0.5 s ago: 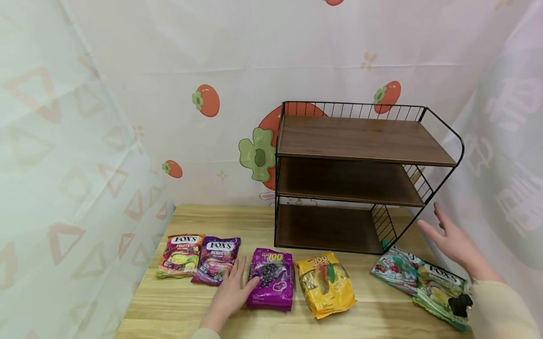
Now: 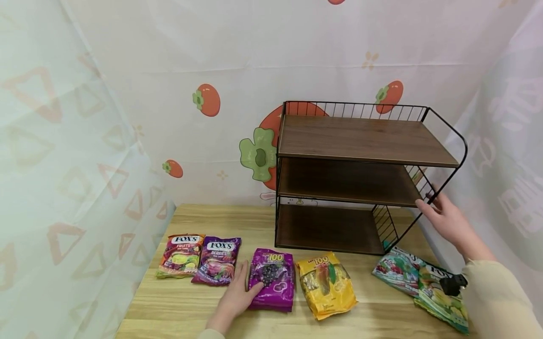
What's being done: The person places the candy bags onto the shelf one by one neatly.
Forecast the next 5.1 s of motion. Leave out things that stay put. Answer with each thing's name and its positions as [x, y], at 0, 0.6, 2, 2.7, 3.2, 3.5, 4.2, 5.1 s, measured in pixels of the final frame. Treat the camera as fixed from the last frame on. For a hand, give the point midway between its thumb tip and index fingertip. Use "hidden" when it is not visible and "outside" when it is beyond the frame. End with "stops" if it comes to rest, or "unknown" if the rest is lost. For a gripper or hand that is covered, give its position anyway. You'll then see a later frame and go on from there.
purple Lot 100 candy bag: [271, 280] [272, 280] [270, 282] [270, 281] [270, 279] [265, 276] [261, 266] [260, 252]
left hand: [250, 273] [251, 277] [251, 293] [249, 291] [250, 289] [248, 288] [245, 282] [244, 270]

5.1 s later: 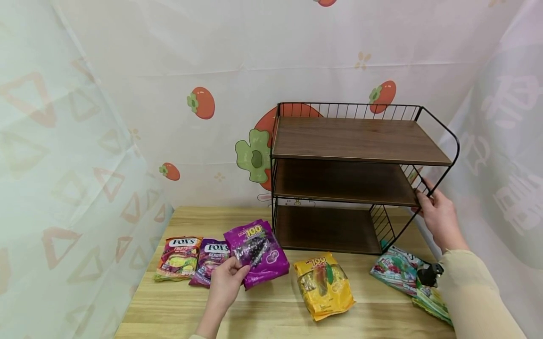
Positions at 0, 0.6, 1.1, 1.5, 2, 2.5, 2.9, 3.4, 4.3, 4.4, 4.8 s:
purple Lot 100 candy bag: [256, 253] [257, 242] [257, 235] [256, 228] [258, 223] [259, 219] [261, 217] [265, 214] [278, 203] [279, 203] [284, 196]
left hand: [240, 272] [239, 264] [238, 256] [236, 251] [235, 247] [238, 244] [240, 243] [244, 241] [254, 231] [254, 230] [258, 222]

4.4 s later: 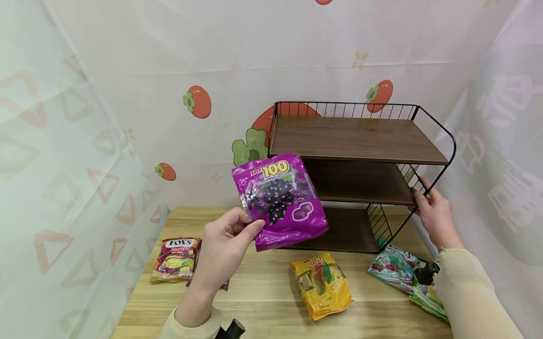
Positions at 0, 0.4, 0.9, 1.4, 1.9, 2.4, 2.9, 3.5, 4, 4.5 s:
purple Lot 100 candy bag: [280, 201] [285, 193] [290, 183] [298, 172] [298, 173] [300, 167] [300, 165] [300, 161] [299, 156] [298, 151]
left hand: [255, 228] [260, 221] [265, 209] [271, 194] [271, 194] [272, 181] [270, 176] [270, 169] [268, 160] [266, 150]

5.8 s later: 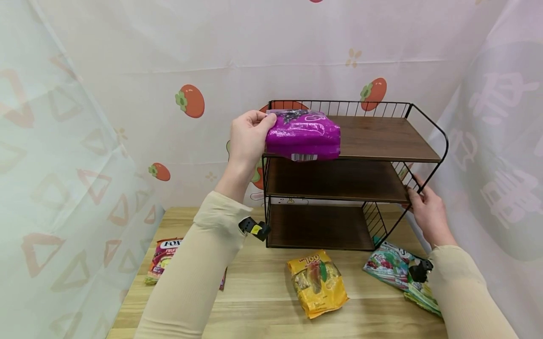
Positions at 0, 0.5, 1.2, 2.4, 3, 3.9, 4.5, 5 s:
left hand: [271, 118] [268, 118] [265, 120] [289, 144] [300, 157] [301, 156] [299, 153] [292, 150]

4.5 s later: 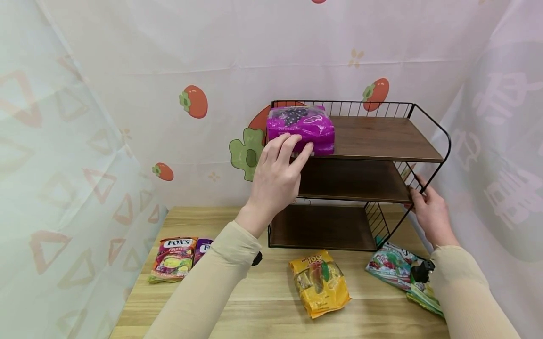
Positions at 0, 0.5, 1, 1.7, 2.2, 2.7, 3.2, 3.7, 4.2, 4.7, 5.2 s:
left hand: [301, 153] [294, 150] [297, 150] [298, 153] [291, 155] [270, 158] [262, 170] [264, 181] [265, 182] [264, 182] [265, 190]

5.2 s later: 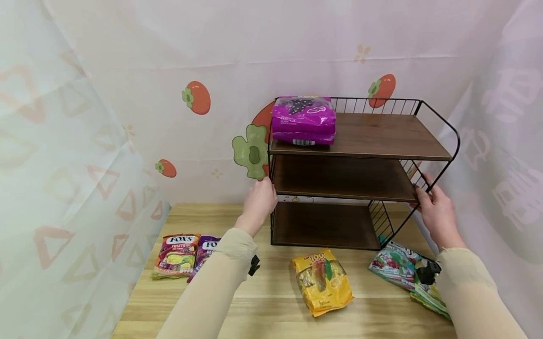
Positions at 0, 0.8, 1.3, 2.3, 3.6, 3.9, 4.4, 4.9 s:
right hand: [420, 179] [413, 208] [403, 234] [362, 271] [340, 286] [341, 289] [340, 286] [339, 280]

